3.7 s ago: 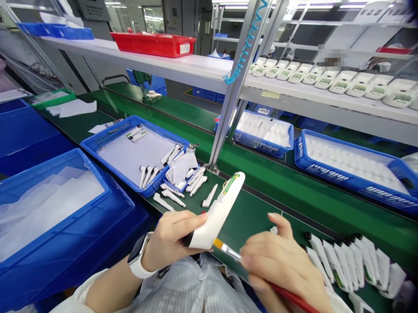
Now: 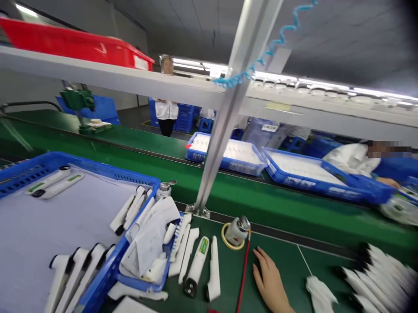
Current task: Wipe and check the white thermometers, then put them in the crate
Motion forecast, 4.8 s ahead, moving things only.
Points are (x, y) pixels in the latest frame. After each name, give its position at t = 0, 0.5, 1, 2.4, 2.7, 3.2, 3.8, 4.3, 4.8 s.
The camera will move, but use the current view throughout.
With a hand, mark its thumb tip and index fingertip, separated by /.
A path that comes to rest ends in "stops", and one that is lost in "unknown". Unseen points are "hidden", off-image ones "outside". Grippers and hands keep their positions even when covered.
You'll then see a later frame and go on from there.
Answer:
red-handled brush: (244, 271) (244, 271) (252, 298) (244, 242) (246, 240) (246, 237) (243, 235) (243, 243) (246, 230)
right hand: (256, 270)/(254, 255) (257, 277)/(251, 261) (264, 296)/(253, 296) (218, 250)/(214, 250) (219, 249)/(215, 250) (218, 249)/(215, 251) (215, 249)/(213, 252) (215, 257)/(213, 261) (217, 248)/(214, 251)

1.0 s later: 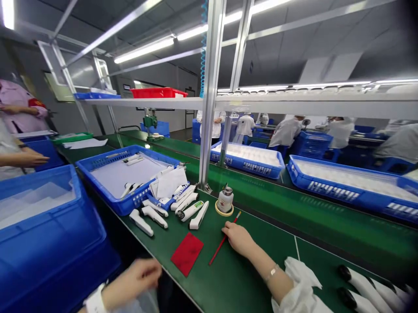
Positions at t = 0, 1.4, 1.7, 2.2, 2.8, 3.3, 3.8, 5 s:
red-handled brush: (225, 238) (218, 187) (219, 185) (219, 184) (216, 181) (214, 184) (218, 176) (219, 182)
right hand: (230, 232)/(224, 232) (201, 189)/(198, 188) (201, 188)/(198, 188) (200, 187)/(198, 188) (198, 185)/(196, 187) (196, 187)/(194, 188) (198, 184)/(196, 185) (200, 186)/(198, 187)

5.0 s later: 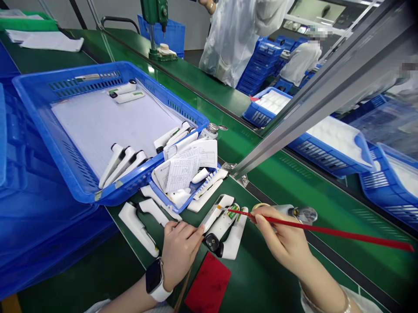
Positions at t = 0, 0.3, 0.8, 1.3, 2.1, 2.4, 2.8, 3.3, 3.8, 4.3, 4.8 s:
red-handled brush: (313, 229) (316, 227) (321, 225) (294, 205) (287, 195) (281, 195) (272, 188) (282, 177) (280, 175) (271, 192) (196, 204)
left hand: (200, 233)/(206, 228) (200, 234)/(206, 228) (200, 234)/(206, 229) (198, 222)/(204, 212) (197, 222)/(204, 212) (198, 223)/(204, 212) (198, 223)/(204, 213) (198, 222)/(204, 213) (198, 222)/(204, 213) (192, 241)/(202, 229) (171, 259)/(177, 249)
right hand: (258, 216)/(252, 216) (259, 216)/(253, 216) (261, 211)/(256, 210) (250, 198)/(245, 199) (251, 195)/(245, 198) (246, 188)/(241, 186) (241, 185)/(235, 190) (247, 175)/(241, 180) (246, 175)/(241, 182) (240, 198)/(233, 206) (163, 209)/(160, 211)

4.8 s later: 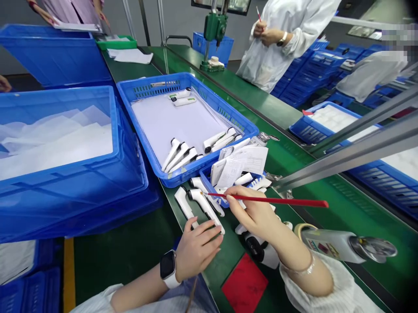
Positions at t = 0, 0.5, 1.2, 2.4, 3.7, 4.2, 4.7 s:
red-handled brush: (265, 200) (269, 192) (264, 194) (271, 200) (223, 194) (215, 185) (223, 199)
left hand: (218, 246)/(224, 239) (217, 244)/(222, 240) (217, 244)/(223, 241) (217, 243)/(222, 242) (215, 254)/(217, 254) (215, 254)/(216, 254) (159, 230)/(176, 236)
right hand: (230, 198)/(226, 200) (231, 195)/(228, 201) (237, 205)/(236, 213) (237, 205)/(236, 212) (194, 200)/(192, 206) (191, 197)/(190, 205) (191, 197)/(188, 202)

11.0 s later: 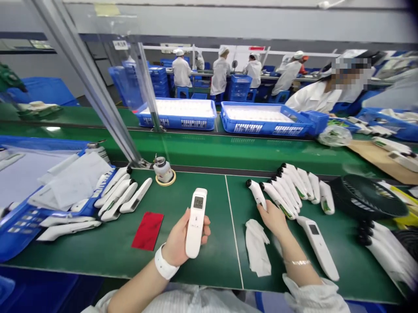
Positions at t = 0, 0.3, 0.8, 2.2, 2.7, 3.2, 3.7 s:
white thermometer with display: (196, 223) (194, 222) (187, 229) (180, 234) (179, 237) (185, 229) (185, 231)
white thermometer with display: (258, 196) (232, 209) (199, 225) (203, 223) (205, 225) (204, 225) (198, 225)
left hand: (191, 208)/(209, 220) (185, 209)/(199, 204) (178, 216)/(193, 206) (171, 215)/(190, 206) (172, 216)/(191, 210) (173, 220)/(188, 206) (184, 226)/(187, 209)
right hand: (258, 205)/(258, 205) (238, 217)/(228, 217) (197, 245)/(207, 215) (208, 244)/(215, 216) (209, 248)/(216, 218) (208, 241)/(213, 216) (208, 242)/(210, 218)

